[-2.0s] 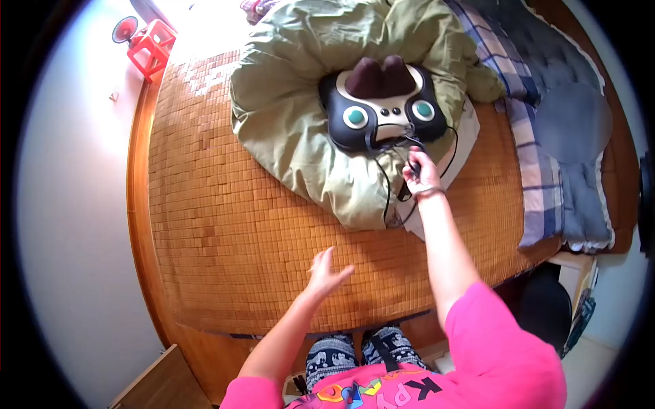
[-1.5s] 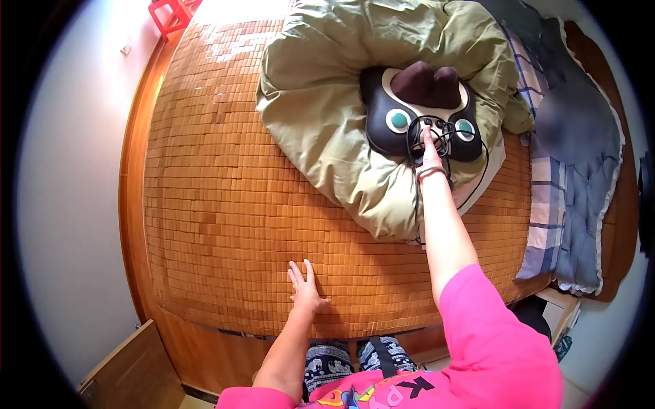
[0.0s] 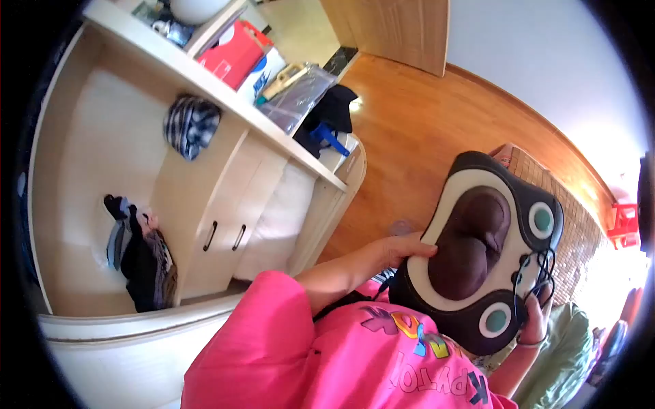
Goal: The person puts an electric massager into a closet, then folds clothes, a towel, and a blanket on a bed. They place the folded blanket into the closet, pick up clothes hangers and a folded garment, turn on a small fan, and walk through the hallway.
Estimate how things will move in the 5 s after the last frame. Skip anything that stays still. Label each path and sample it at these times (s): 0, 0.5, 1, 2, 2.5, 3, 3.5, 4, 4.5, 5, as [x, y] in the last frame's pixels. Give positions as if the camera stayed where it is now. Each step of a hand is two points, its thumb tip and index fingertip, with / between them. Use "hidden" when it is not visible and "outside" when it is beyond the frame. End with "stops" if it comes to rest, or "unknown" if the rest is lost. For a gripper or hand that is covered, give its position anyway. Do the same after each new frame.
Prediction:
black and cream electric massager: [478, 252] [433, 89] [328, 84] [121, 203] [135, 189] [140, 175] hidden hidden hidden hidden
olive green blanket: [558, 358] [558, 358] [558, 358] [558, 358] [558, 358] [558, 358] [558, 358] [558, 358] [558, 358] [510, 406]
left hand: [435, 252]/[452, 243] [413, 148]/[440, 146] [348, 156]/[355, 143] [127, 217]/[138, 209] [140, 199]/[133, 203] [144, 182]/[128, 184] [331, 204]/[337, 198] [467, 234]/[481, 231] [488, 342]/[513, 352] [497, 366]/[496, 371]
right hand: [531, 297]/[538, 275] [517, 110]/[504, 55] [398, 137]/[358, 91] [127, 201]/[116, 191] [142, 192]/[135, 163] [221, 206]/[219, 204] [463, 281]/[472, 278] [435, 356]/[428, 357] [449, 351]/[452, 366] [488, 387]/[493, 397]

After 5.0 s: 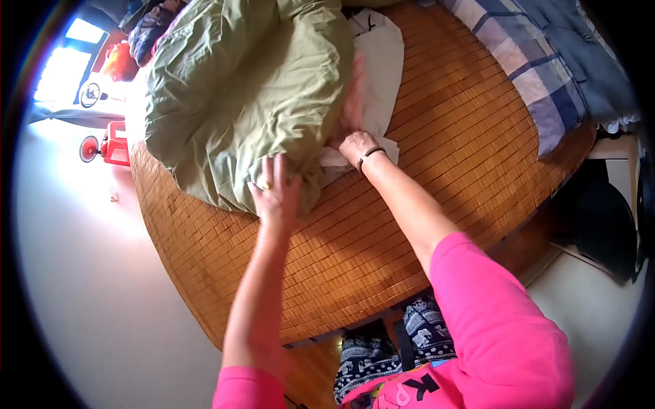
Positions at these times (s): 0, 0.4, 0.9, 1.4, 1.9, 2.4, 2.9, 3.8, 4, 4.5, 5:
olive green blanket: [251, 97] [167, 92] [211, 55] stops
gray garment: hidden [490, 205] [438, 175] [145, 274] [140, 394] [103, 394] hidden hidden hidden hidden hidden
white T-shirt: [379, 82] [468, 81] [528, 178] [307, 329] [225, 395] outside hidden hidden hidden hidden hidden
pink striped garment: [354, 97] [407, 146] [448, 92] [235, 264] [223, 349] [233, 313] hidden hidden hidden hidden hidden
black garment: hidden [422, 66] [498, 109] [465, 148] [361, 248] [211, 359] outside [258, 358] stops
left hand: [289, 187]/[293, 175] [48, 191]/[44, 182] [427, 265]/[394, 217] [168, 285]/[172, 284] [114, 387]/[108, 366] unknown
right hand: [315, 135]/[306, 104] [505, 189]/[495, 175] [476, 196]/[485, 150] [347, 364]/[343, 335] [230, 368]/[248, 304] [240, 221]/[239, 206] unknown

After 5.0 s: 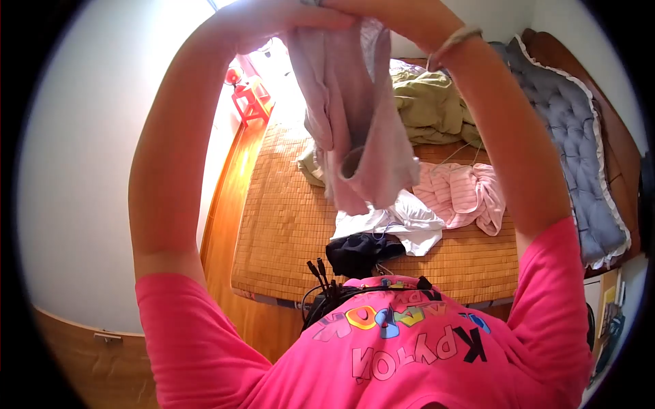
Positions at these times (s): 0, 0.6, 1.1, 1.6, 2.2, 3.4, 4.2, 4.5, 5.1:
gray garment: [353, 118] [391, 77] [340, 109] [328, 173] [325, 171] [365, 261] [407, 263] [407, 258] [409, 296]
left hand: [340, 30]/[346, 7] outside [231, 69]/[242, 67] [298, 111]/[302, 116] [319, 113]/[310, 86] [378, 210]/[392, 226] [386, 273]/[390, 253] [376, 263]/[379, 255] [340, 197]/[417, 255]
right hand: [333, 9]/outside [480, 79]/[475, 73] [477, 42]/[467, 41] [364, 99]/[356, 99] [338, 112]/[321, 99] [394, 263]/[375, 262] [432, 272]/[426, 251] [427, 264]/[417, 253] [461, 256]/[432, 236]

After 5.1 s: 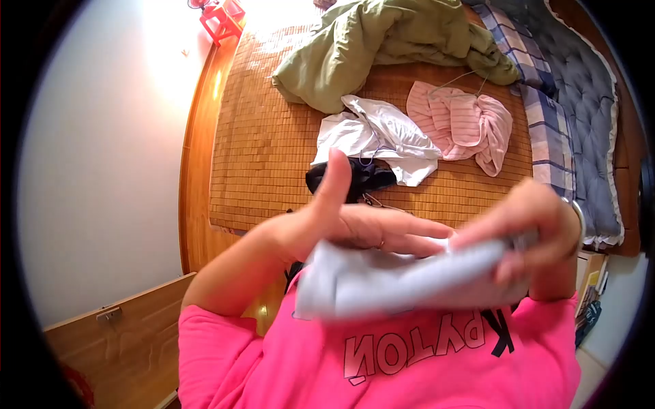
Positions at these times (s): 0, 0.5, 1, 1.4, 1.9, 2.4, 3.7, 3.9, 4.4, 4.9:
gray garment: [409, 278] [389, 227] [448, 182] [362, 174] [285, 172] [261, 178] [249, 320] stops
white T-shirt: [377, 138] [377, 138] [377, 138] [377, 138] [377, 138] [377, 138] [482, 76] [491, 56] [424, 128] [425, 138]
purple clothes hanger: [374, 151] [374, 151] [374, 151] [374, 151] [374, 151] [374, 151] hidden hidden [488, 43] [492, 73]
left hand: [312, 158]/[433, 248] [322, 165]/[333, 180] [326, 269]/[321, 261] [308, 304]/[312, 297] [267, 163]/[281, 164] [275, 182]/[255, 178] unknown
right hand: [498, 270]/[463, 231] [416, 262]/[397, 217] [466, 182]/[443, 180] [370, 176]/[360, 172] [295, 213]/[275, 178] [382, 160]/[381, 139] unknown

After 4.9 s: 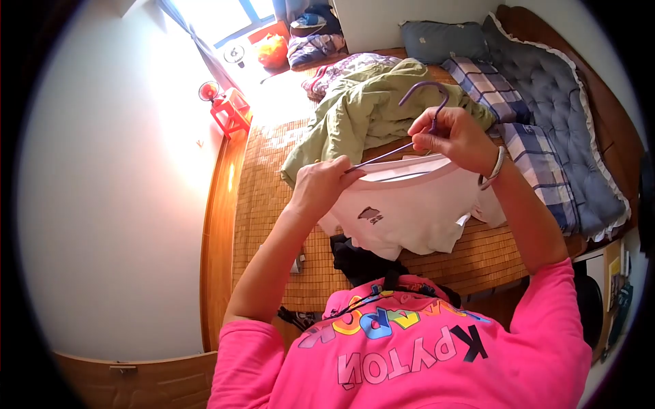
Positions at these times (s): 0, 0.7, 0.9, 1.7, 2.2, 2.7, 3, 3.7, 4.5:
white T-shirt: [404, 204] [386, 245] [392, 245] [468, 297] [519, 303] [567, 320] [572, 338] [580, 368] [570, 384]
purple clothes hanger: [430, 138] [379, 227] [382, 209] [464, 228] [575, 272] [618, 284] [615, 315] hidden hidden
left hand: [362, 174]/[346, 174] [362, 235]/[353, 232] [351, 206]/[347, 202] [498, 202]/[475, 215] [589, 278]/[579, 271] [621, 294]/[617, 293] [617, 328]/[617, 320] unknown
right hand: [417, 145]/[416, 133] [431, 268]/[435, 263] [458, 265]/[458, 267] [498, 358]/[503, 341] unknown

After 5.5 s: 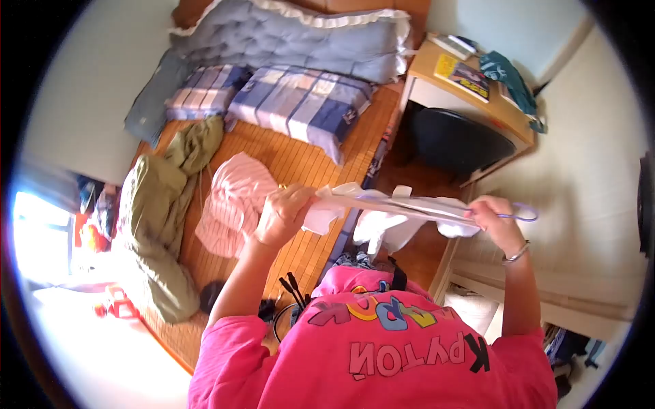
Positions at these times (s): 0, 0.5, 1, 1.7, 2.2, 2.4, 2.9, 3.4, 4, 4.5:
white T-shirt: [384, 215] [261, 335] [152, 377] [116, 369] [144, 341] [153, 332] [137, 348] [119, 348] [179, 373] [206, 391]
purple clothes hanger: [471, 215] [364, 199] [321, 191] [268, 181] stops
left hand: [310, 198]/[312, 194] [237, 340]/[225, 336] [122, 355]/[125, 355] [102, 392]/[101, 391] [107, 365]/[112, 359] [111, 335]/[116, 329] [109, 333]/[86, 317] [78, 349]/[72, 350] outside [202, 400]/[204, 382]
right hand: [480, 201]/[473, 210] [371, 210]/[367, 206] [198, 286]/[187, 258] [86, 290]/[88, 286] [90, 261]/[101, 264] [104, 285]/[109, 288] [97, 338]/[95, 327] [131, 299]/[135, 286] [177, 318]/[177, 334] [203, 366]/[195, 363]

